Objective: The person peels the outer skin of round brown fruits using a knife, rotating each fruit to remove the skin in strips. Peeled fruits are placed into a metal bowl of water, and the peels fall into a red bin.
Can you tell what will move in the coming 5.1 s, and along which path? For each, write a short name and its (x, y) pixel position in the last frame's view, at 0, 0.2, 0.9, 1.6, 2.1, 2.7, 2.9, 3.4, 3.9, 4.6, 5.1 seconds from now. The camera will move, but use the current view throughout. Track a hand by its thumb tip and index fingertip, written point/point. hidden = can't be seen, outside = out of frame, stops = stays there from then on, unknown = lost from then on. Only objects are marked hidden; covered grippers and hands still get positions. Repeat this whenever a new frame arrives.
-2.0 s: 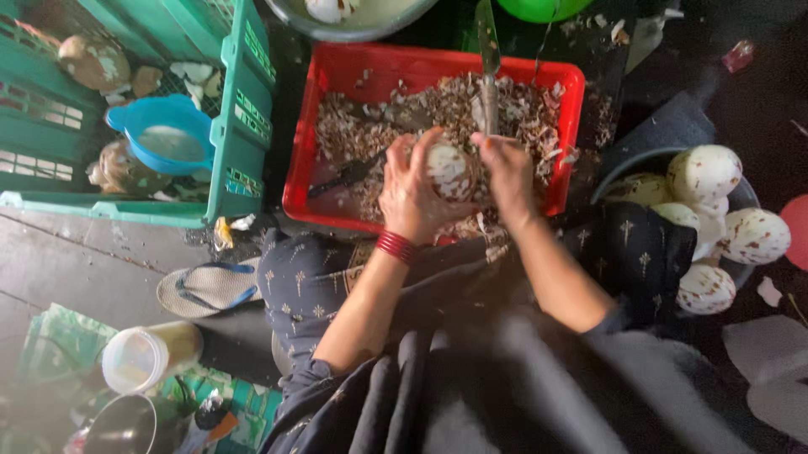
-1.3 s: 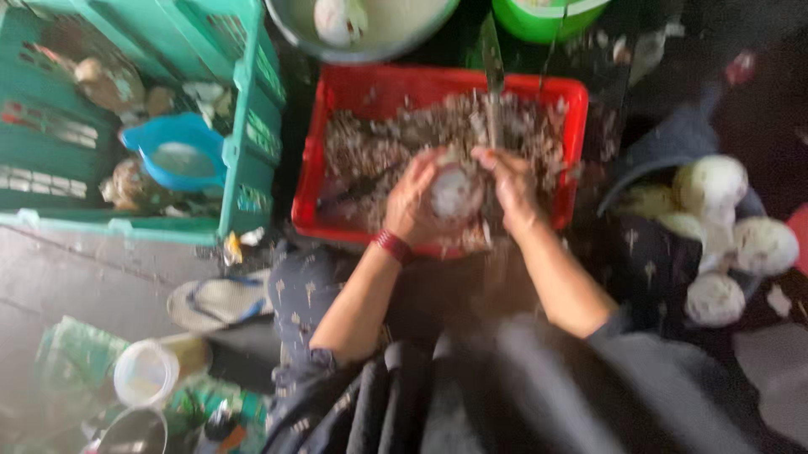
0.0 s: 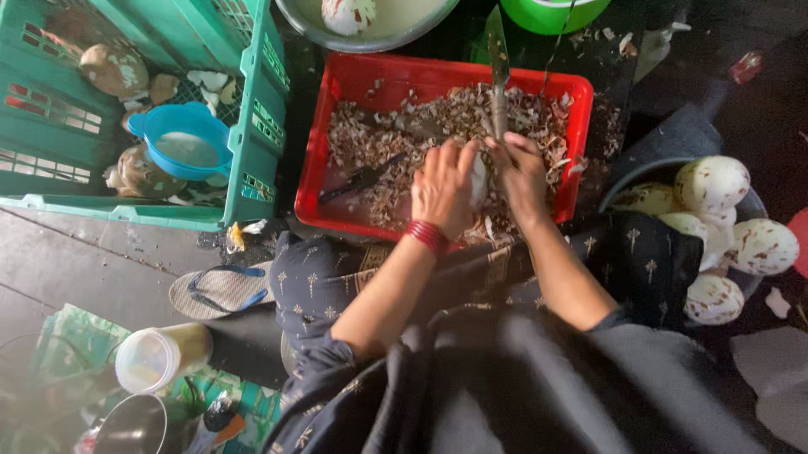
small metal peeling knife: (490, 130) (474, 135) (479, 145) (466, 132) (458, 124) (457, 131) (464, 153) (425, 165) (462, 158) (466, 129) (467, 134)
left hand: (466, 205)/(462, 139) (478, 217)/(437, 146) (476, 207)/(454, 150) (470, 200)/(455, 144) (473, 204)/(454, 143) (468, 209)/(445, 154) (473, 212)/(451, 157) (472, 218)/(448, 150) (474, 205)/(442, 142) (478, 220)/(461, 156) (482, 201)/(459, 147)
right hand: (488, 149)/(485, 142) (493, 164)/(480, 153) (459, 158)/(458, 144) (456, 173)/(456, 160) (468, 150)/(465, 158) (468, 149)/(459, 156) (462, 164)/(456, 158) (454, 166)/(468, 149) (461, 183)/(473, 163) (473, 144)/(466, 152) (467, 144)/(461, 153)

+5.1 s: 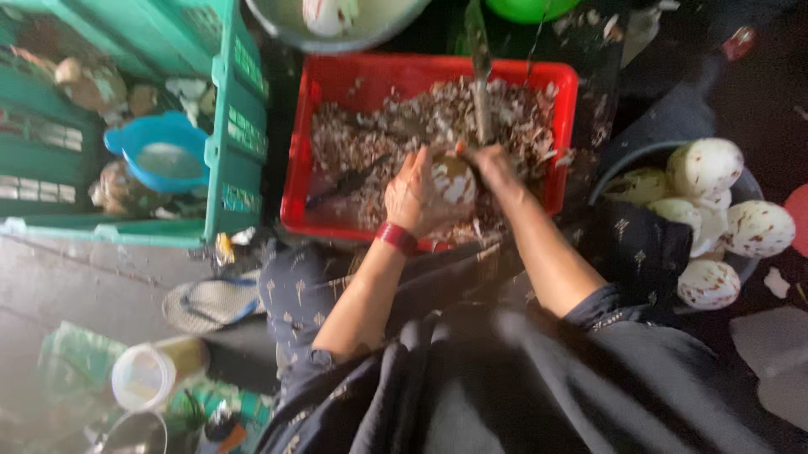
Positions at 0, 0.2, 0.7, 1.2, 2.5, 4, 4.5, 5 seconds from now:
small metal peeling knife: (451, 134) (410, 163) (444, 145) hidden (419, 168) hidden (450, 118) (458, 130)
right hand: (452, 144)/(446, 152) (447, 167)/(450, 158) (459, 172)/(462, 165) (457, 170)/(456, 160) (446, 183)/(446, 163) (459, 156)/(455, 147) (460, 134)/(448, 139) (474, 142)/(465, 145)

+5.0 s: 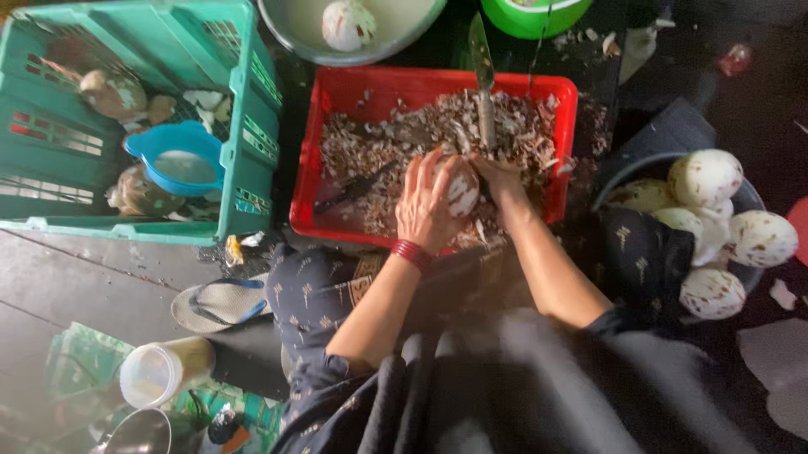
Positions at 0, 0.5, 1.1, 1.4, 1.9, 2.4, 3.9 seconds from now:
small metal peeling knife: (462, 139) (458, 136) (459, 141) (459, 143) (460, 148) (476, 135) (460, 122)
left hand: (470, 210)/(456, 156) (466, 211)/(447, 156) (469, 212)/(440, 151) (471, 216)/(455, 158) (469, 202)/(444, 151) stops
right hand: (477, 151)/(469, 154) (465, 146)/(458, 164) (457, 174)/(455, 161) (474, 160)/(467, 166) (461, 159)/(458, 153) (482, 157)/(471, 161) (464, 146)/(451, 151)

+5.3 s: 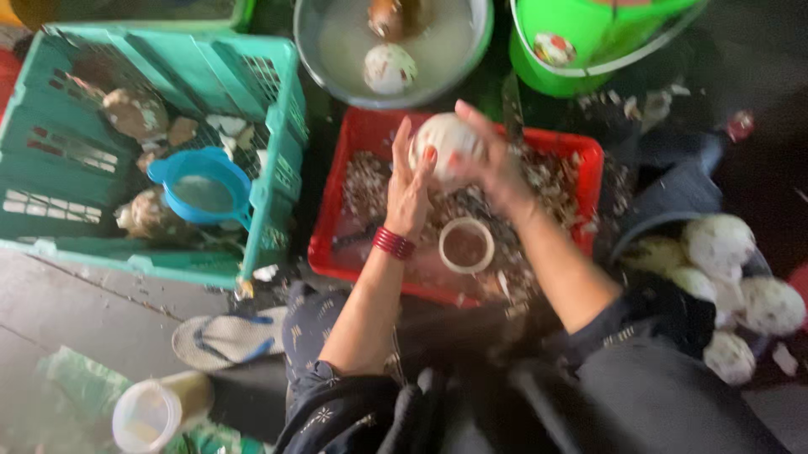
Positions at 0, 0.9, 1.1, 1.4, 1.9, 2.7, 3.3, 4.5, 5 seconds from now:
partly peeled coconut: (446, 150) (419, 52) (456, 64) (528, 88) (797, 328) (764, 328) stops
peeled white speckled coconut: (389, 69) (393, 69) (390, 60) (374, 84) (442, 153) (764, 271) (644, 262) stops
brown unpeeled coconut: (395, 14) (395, 14) (395, 14) (395, 14) (395, 14) (395, 14) hidden (415, 33) (465, 211)
left hand: (433, 152)/(406, 120) (397, 90)/(390, 45) (410, 74)/(381, 36) (372, 74)/(369, 73) (426, 147)/(433, 134) (691, 283)/(681, 198) (375, 185)/(356, 167) (412, 179)/(397, 161) (450, 223)/(431, 172)
right hand: (450, 161)/(458, 107) (404, 67)/(401, 38) unknown

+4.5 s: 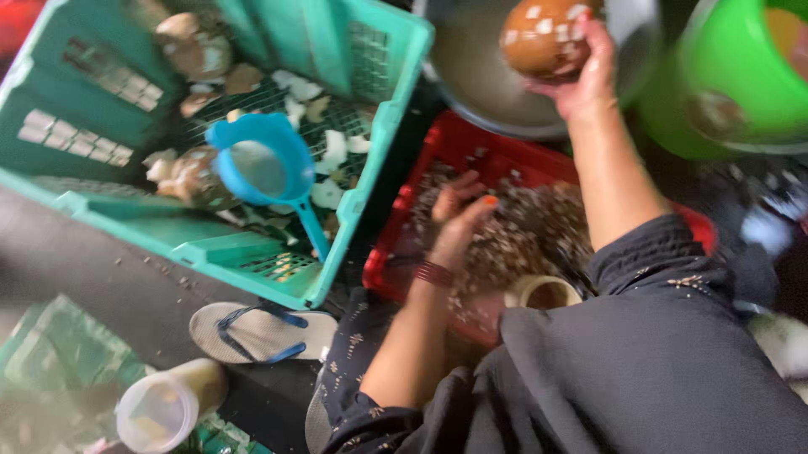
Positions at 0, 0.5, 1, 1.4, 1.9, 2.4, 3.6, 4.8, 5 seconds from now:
brown unpeeled coconut: (549, 37) (567, 273) (561, 292) (553, 285) (554, 288) (555, 291) (557, 288) (555, 290) (550, 285)
small metal peeling knife: hidden hidden (556, 269) (572, 233) (524, 230) hidden hidden (554, 207) (544, 211)
left hand: (490, 201)/(473, 173) (548, 284)/(529, 211) (563, 336)/(555, 243) (557, 330)/(550, 246) (573, 330)/(546, 244) (579, 332)/(547, 244) (581, 331)/(550, 242) (574, 338)/(552, 241) (564, 337)/(540, 244)
right hand: (579, 21)/(571, 10) (585, 326)/(599, 245) (559, 296)/(573, 272) (576, 263)/(572, 237) (569, 269)/(555, 254) (551, 292)/(543, 276) (568, 271)/(562, 261) (580, 260)/(564, 249) (584, 264)/(564, 248)

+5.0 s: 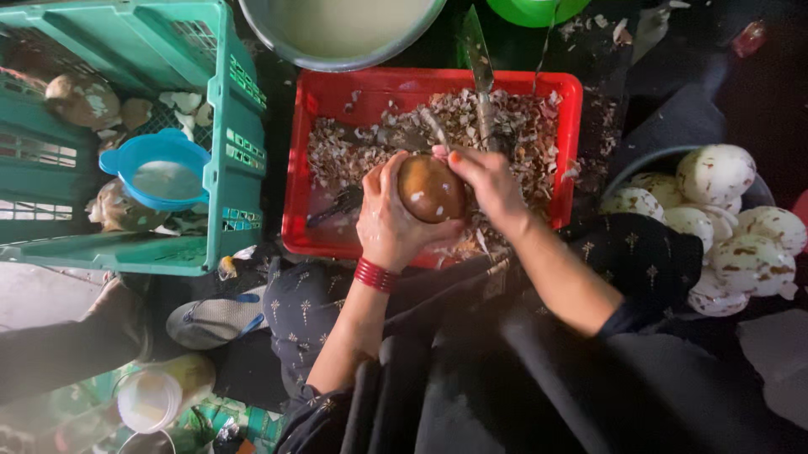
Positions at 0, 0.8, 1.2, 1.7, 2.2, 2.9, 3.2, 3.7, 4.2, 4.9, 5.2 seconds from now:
brown unpeeled coconut: (429, 189) (432, 184) (439, 188) (438, 185) (452, 193) (441, 186) (435, 186) (436, 187) (447, 186) (445, 185) (454, 186)
small metal peeling knife: (436, 130) (459, 147) (459, 149) (457, 140) (455, 131) (426, 161) (412, 176) (413, 187) (440, 122) (465, 142) (454, 133)
left hand: (458, 230)/(404, 156) (458, 211)/(411, 153) (464, 220)/(421, 155) (467, 217)/(422, 150) (471, 228)/(434, 153) (464, 212)/(437, 155) (469, 221)/(434, 151) (466, 210)/(435, 148) (470, 219)/(432, 157) (465, 214)/(436, 151) (470, 218)/(438, 146)
right hand: (455, 160)/(438, 153) (446, 161)/(441, 154) (451, 171)/(446, 160) (454, 164)/(445, 154) (467, 144)/(455, 147) (453, 171)/(447, 167) (454, 176)/(449, 167) (453, 184)/(451, 172) (451, 164)/(443, 155) (462, 160)/(458, 157) (465, 148)/(457, 149)

